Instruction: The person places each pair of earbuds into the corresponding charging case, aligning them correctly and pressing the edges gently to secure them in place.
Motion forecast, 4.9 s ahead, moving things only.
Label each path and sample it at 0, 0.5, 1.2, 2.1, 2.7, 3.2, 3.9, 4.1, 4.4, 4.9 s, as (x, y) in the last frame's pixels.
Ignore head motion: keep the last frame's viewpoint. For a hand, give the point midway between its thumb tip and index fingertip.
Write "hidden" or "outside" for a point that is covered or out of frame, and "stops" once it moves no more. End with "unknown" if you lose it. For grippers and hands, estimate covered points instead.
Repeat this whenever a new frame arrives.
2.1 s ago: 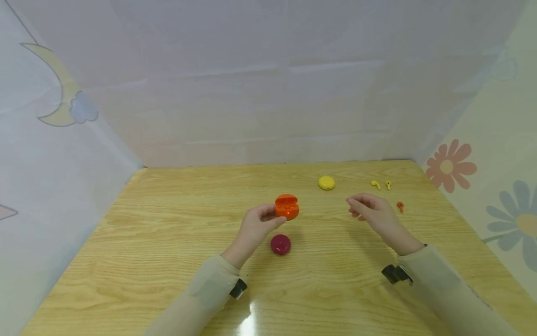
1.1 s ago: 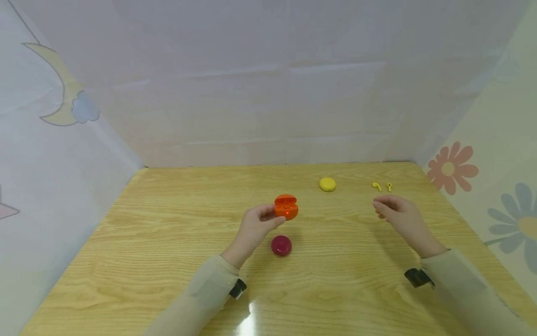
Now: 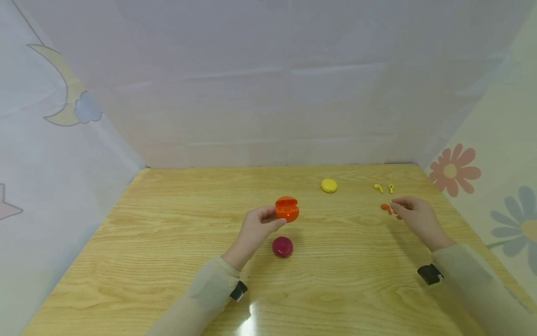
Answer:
orange earbud: (386, 207) (386, 207) (386, 207) (385, 207) (385, 207) (383, 207) (380, 206) (378, 207) (375, 206) (367, 207)
right hand: (398, 202) (399, 204) (399, 205) (397, 210) (397, 213) unknown

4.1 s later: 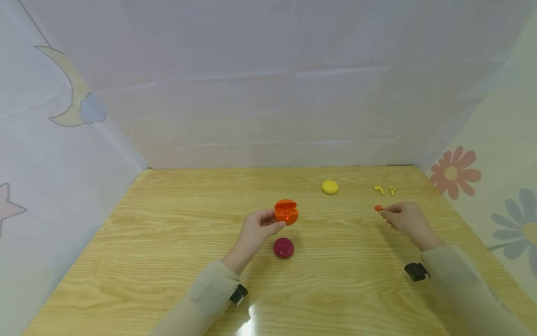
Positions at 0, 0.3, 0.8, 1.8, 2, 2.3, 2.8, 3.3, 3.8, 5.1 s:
orange earbud: (379, 208) (376, 208) (368, 209) (351, 206) (345, 206) (339, 206) (329, 205) (320, 206) (312, 207) (292, 210)
left hand: (289, 219) (288, 219) (289, 219) (290, 219) (290, 218) (290, 218) (291, 219) (292, 219) (294, 219) (299, 220)
right hand: (388, 214) (385, 214) (376, 215) (358, 211) (352, 212) (346, 212) (336, 212) (326, 214) (319, 214) (299, 213)

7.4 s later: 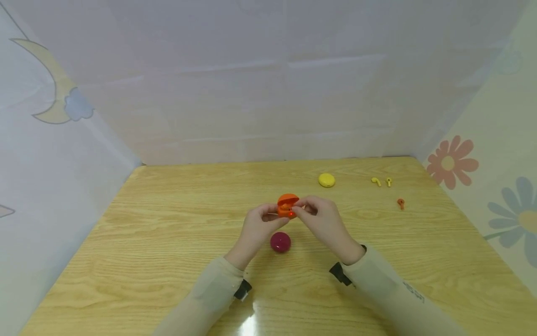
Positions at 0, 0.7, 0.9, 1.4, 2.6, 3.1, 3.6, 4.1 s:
right hand: (300, 210) (325, 206) (332, 205) (348, 209) (371, 208) (380, 208) (389, 209) (394, 210)

